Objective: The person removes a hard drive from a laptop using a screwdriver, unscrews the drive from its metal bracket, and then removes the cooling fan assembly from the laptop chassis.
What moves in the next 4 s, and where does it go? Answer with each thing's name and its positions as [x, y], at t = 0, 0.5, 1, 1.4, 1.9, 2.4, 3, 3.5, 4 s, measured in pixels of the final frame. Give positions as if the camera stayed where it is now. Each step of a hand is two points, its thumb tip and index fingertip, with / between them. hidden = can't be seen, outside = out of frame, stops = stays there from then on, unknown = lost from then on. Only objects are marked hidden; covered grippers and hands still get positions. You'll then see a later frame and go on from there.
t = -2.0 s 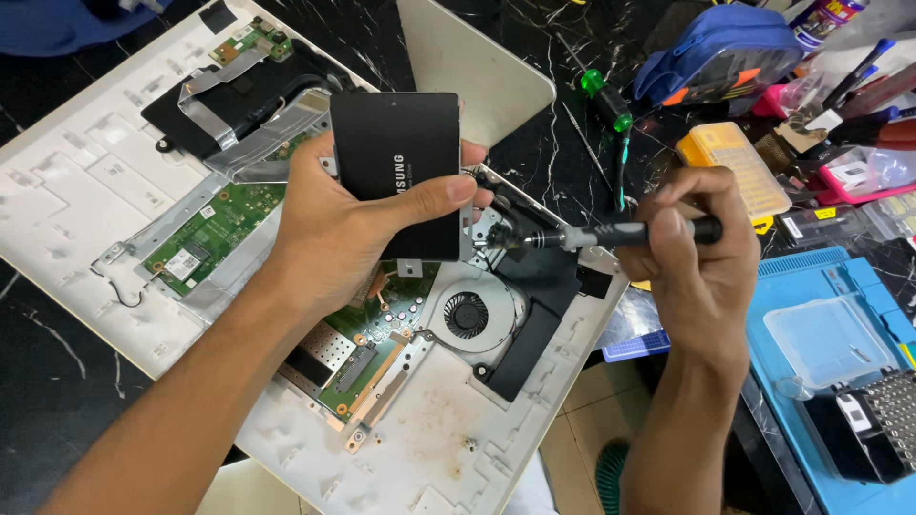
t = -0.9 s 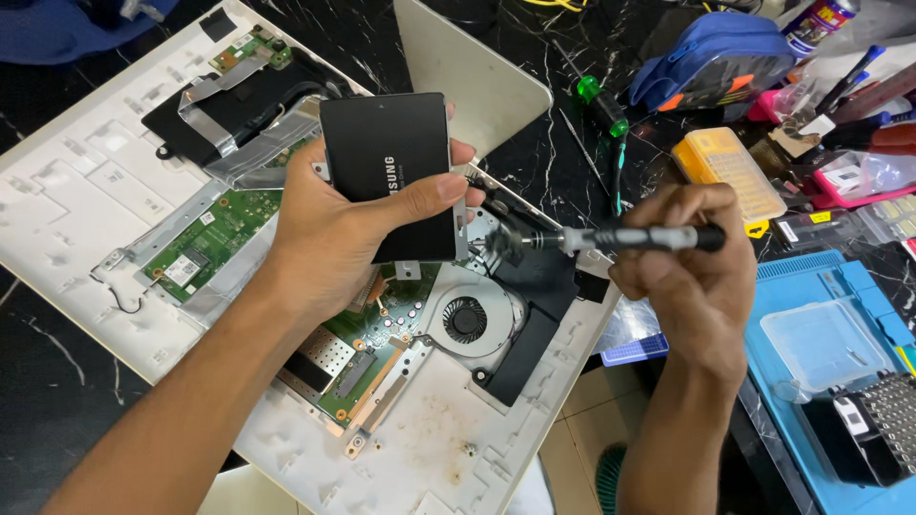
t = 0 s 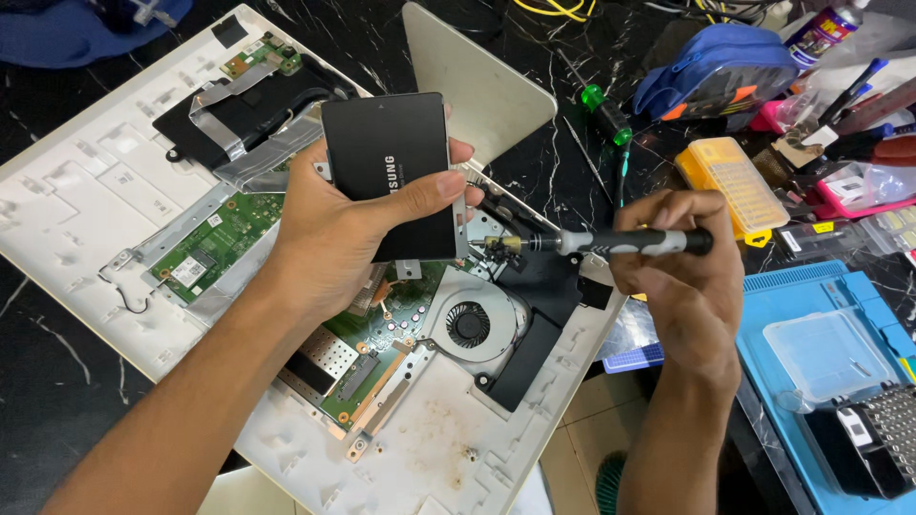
black Samsung SSD: [389, 176] [392, 176] [415, 184] [404, 179] [507, 266] [430, 193] [491, 214] [604, 265] [588, 276]
silver metal drive bracket: [408, 265] [412, 268] [427, 271] [449, 240] [477, 288] [365, 196] [523, 247] [548, 263] [542, 253]
black and grey precision screwdriver: [601, 243] [608, 240] [645, 242] [628, 241] [641, 274] [716, 237] [594, 207] stops
left hand: [458, 179]/[443, 126] [462, 180]/[452, 120] [491, 215]/[475, 99] [485, 199]/[458, 115] [477, 219]/[540, 184] [510, 203]/[486, 170] [525, 203]/[528, 222] [541, 271]/[587, 227] [590, 335]/[591, 238]
right hand: [638, 272]/[665, 231] [651, 229]/[665, 221] [706, 247]/[713, 253] [672, 250]/[698, 254] [644, 276]/[685, 281] [700, 228]/[734, 258] [601, 196]/[608, 198] [582, 251]/[597, 230] [582, 263]/[592, 236]

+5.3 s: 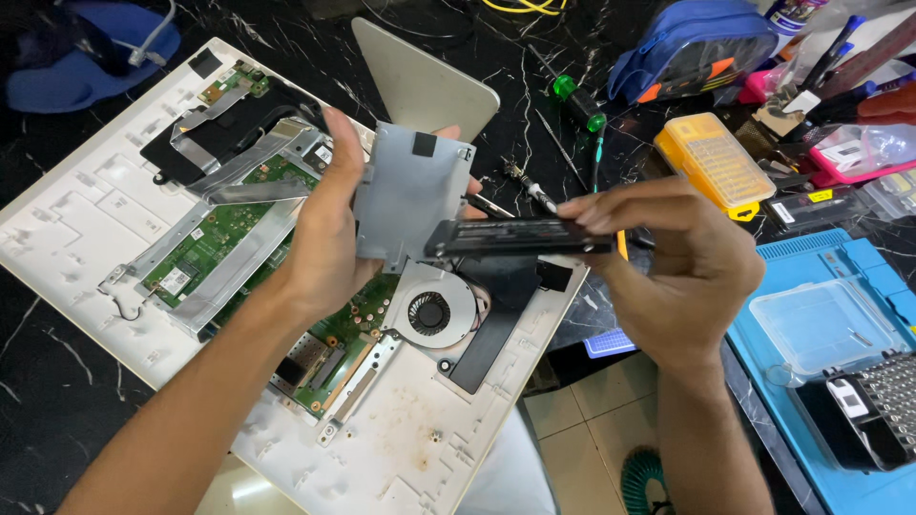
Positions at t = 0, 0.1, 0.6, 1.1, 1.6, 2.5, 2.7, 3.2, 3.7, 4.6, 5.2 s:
black Samsung SSD: [518, 237] [554, 219] [637, 224] [673, 277] [704, 303] [635, 262] [623, 263] [621, 265] [609, 271] [558, 149] [576, 142]
silver metal drive bracket: [412, 197] [405, 200] [442, 231] [489, 299] [411, 295] [441, 313] [438, 313] [437, 315] [431, 317] stops
left hand: [329, 117]/[464, 134] [304, 108]/[464, 135] [366, 140]/[503, 164] [508, 244]/[530, 295] [465, 307]/[452, 238] [474, 316]/[476, 273] [479, 319]/[482, 287] [475, 317]/[486, 287] [473, 320]/[475, 299] [473, 308]/[473, 268] [472, 308]/[473, 272]
right hand: [572, 231]/[605, 231] [588, 227]/[632, 206] [628, 177]/[612, 161] [692, 214]/[626, 209] [669, 226]/[549, 225] [595, 185]/[480, 179] [579, 180]/[470, 184] [586, 187]/[468, 184] [539, 184]/[554, 257] [595, 175]/[636, 132] [629, 169]/[656, 122]

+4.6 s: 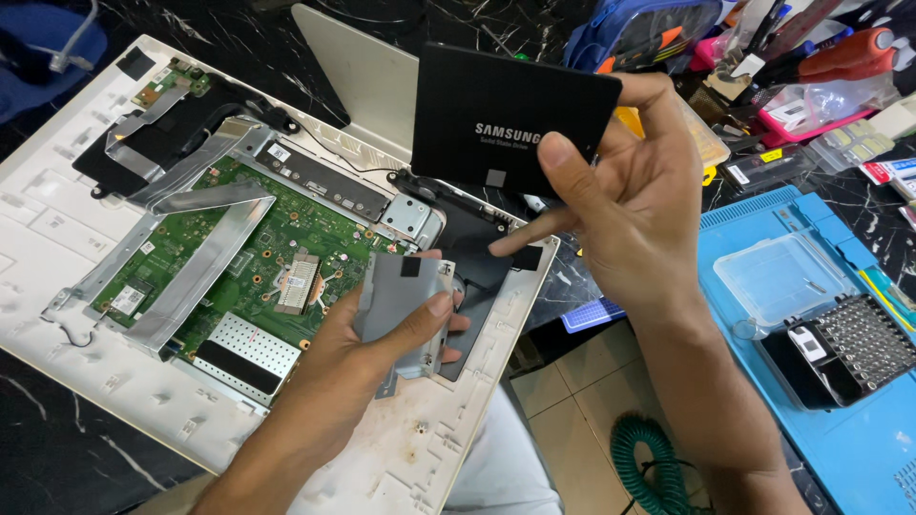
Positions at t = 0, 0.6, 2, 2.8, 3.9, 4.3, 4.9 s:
black Samsung SSD: [511, 126] [529, 117] [569, 140] [528, 174] [811, 442] outside outside
silver metal drive bracket: [405, 315] [405, 316] [394, 323] [386, 313] outside outside outside
left hand: [443, 297]/[441, 256] [442, 297]/[442, 261] [299, 236]/[446, 258] [318, 235]/[438, 266] outside/[678, 430] outside outside
right hand: [550, 149]/[588, 102] [583, 141]/[606, 92] [579, 129]/[571, 155] [556, 169]/[562, 145] [870, 448]/[902, 402] outside outside

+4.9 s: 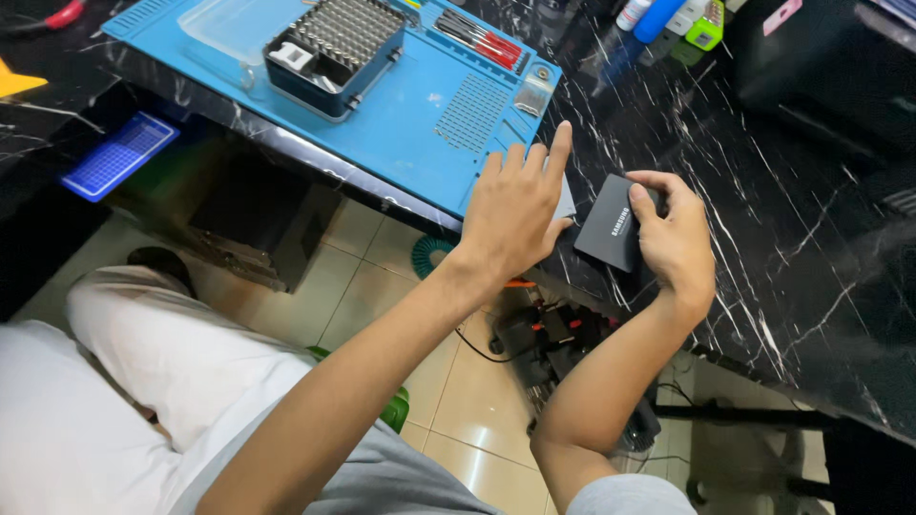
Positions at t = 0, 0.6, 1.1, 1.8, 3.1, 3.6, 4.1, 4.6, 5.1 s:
silver metal drive bracket: [563, 200] [577, 196] [379, 289] hidden hidden hidden hidden hidden hidden
left hand: [567, 220]/[567, 126] [595, 212]/[566, 161] [79, 124]/outside outside outside outside outside outside outside
right hand: [634, 188]/[627, 174] [646, 186]/[655, 176] [74, 136]/[81, 120] outside unknown

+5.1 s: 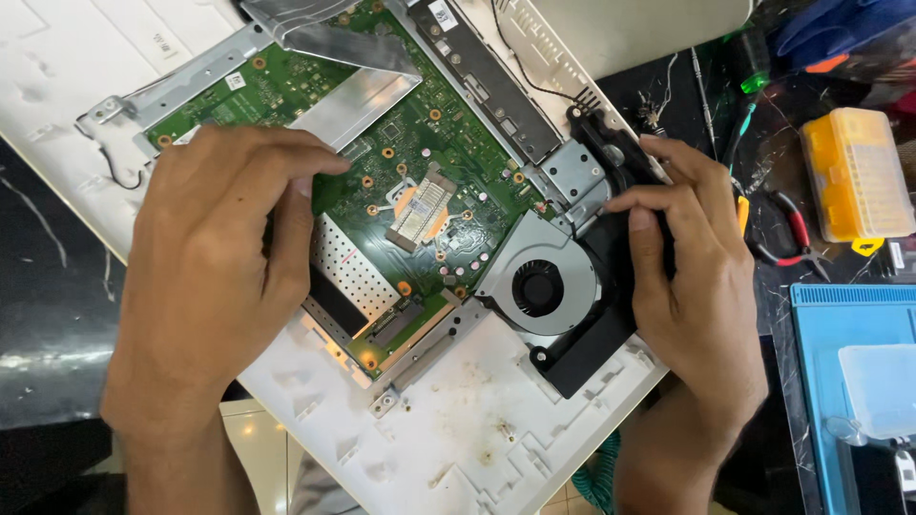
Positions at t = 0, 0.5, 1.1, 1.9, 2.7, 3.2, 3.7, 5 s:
black and grey precision screwdriver: [655, 129] [655, 129] [655, 129] [655, 129] [669, 174] [835, 146] [501, 111] [456, 123]
left hand: [293, 176]/[333, 165] [291, 168]/[332, 167] [287, 165]/[326, 167] [295, 169]/[329, 164] [319, 156]/[332, 154] [567, 225]/[584, 161] [628, 21]/[587, 78] [519, 116]/[474, 174]
right hand: [645, 208]/[615, 202] [644, 209]/[614, 204] [639, 210]/[607, 203] [638, 210]/[609, 202] [672, 190]/[696, 182] [874, 229]/[808, 233] [646, 197]/[632, 200] [589, 223]/[608, 211]

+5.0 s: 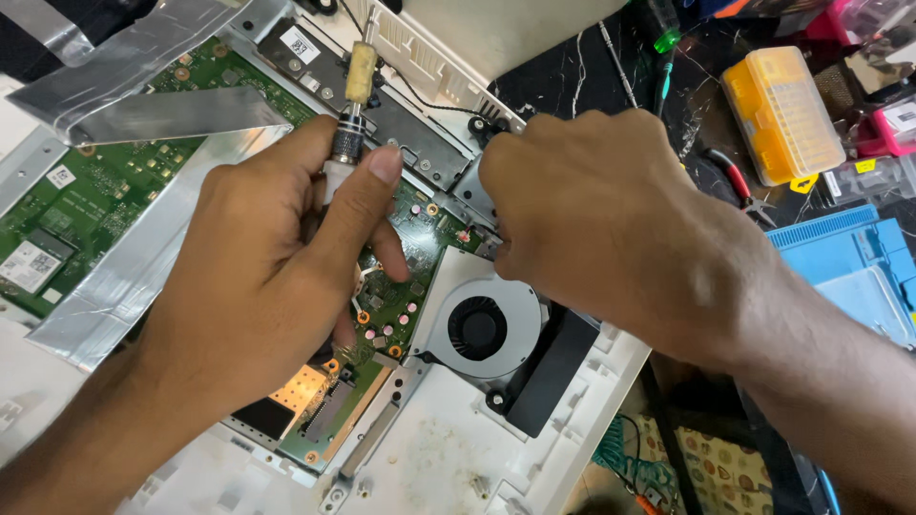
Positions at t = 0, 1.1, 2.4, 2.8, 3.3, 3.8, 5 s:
black and grey precision screwdriver: [341, 164] [335, 165] [348, 180] [353, 180] [354, 180] [356, 182] [386, 205]
left hand: [391, 160]/[360, 233] [388, 155]/[368, 219] [402, 171]/[369, 231] [404, 172]/[374, 231] [407, 175]/[375, 228] [409, 175]/[370, 239] [431, 202]/[371, 274]
right hand: [511, 242]/[529, 223] [502, 253]/[519, 260] [492, 254]/[518, 247] [502, 252]/[527, 243] [499, 258]/[509, 251] [523, 216]/[527, 220] [671, 108]/[663, 104]

